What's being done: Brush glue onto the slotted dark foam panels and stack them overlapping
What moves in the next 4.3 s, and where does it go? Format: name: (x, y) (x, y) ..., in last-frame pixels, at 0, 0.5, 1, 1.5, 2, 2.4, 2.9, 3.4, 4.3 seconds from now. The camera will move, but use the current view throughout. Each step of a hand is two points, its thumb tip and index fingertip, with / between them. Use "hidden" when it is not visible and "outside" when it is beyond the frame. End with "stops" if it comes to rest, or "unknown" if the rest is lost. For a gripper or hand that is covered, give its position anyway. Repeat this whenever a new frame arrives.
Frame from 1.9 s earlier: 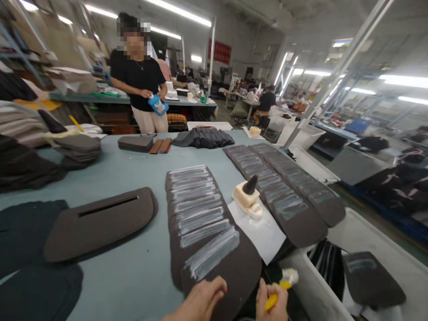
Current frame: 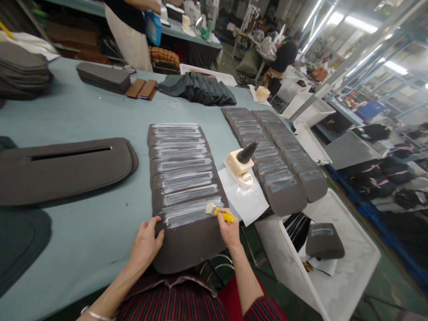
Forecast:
yellow-handled glue brush: (219, 213) (189, 218) (231, 200) (222, 185) (222, 180) (221, 180) (227, 186) stops
left hand: (162, 228)/(161, 218) (160, 228)/(155, 220) (158, 226)/(152, 222) (159, 207)/(146, 199) (160, 205)/(152, 199) (161, 206)/(148, 195) unknown
right hand: (224, 212)/(221, 212) (194, 218)/(191, 219) (226, 203)/(223, 199) (219, 192)/(216, 187) (219, 191)/(216, 184) (218, 190)/(217, 183) (220, 196)/(220, 188) (221, 196)/(220, 190) (220, 191)/(220, 188)

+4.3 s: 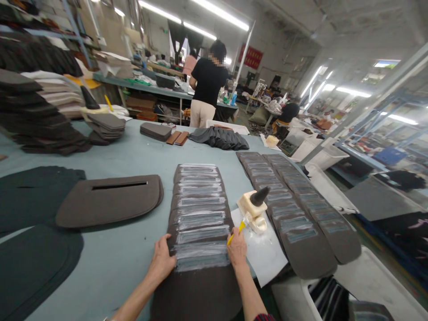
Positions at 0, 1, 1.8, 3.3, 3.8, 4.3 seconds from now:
yellow-handled glue brush: (237, 231) (233, 214) (232, 216) (266, 212) (360, 237) (362, 216)
large bunch of glued foam panels: (200, 251) (201, 244) (199, 246) (230, 250) (323, 267) (339, 231)
left hand: (173, 254)/(170, 236) (176, 223)/(167, 217) (176, 249)/(178, 227) (204, 241)/(207, 215) (291, 257)/(298, 228) (321, 226)/(319, 208)
right hand: (232, 235)/(232, 232) (230, 227)/(228, 218) (230, 225)/(228, 216) (263, 222)/(260, 218) (358, 251)/(350, 243) (356, 223)/(352, 221)

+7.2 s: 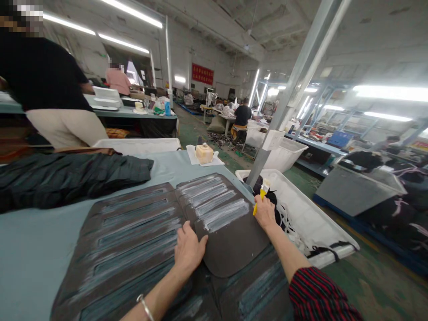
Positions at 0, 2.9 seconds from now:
large bunch of glued foam panels: (224, 218) (201, 226)

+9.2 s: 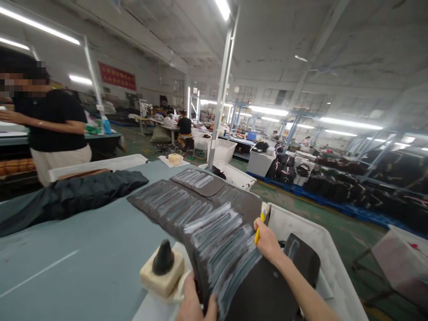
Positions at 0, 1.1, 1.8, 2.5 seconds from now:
yellow-handled glue brush: (260, 225) (231, 176) (224, 175) (222, 172)
small bunch of glued foam panels: (231, 263) (225, 195) (223, 196) (220, 192)
left hand: (214, 279)/(203, 262) (218, 193)/(212, 192) stops
right hand: (259, 236)/(255, 230) (232, 179)/(230, 178) (224, 178)/(223, 176) (221, 177)/(219, 175)

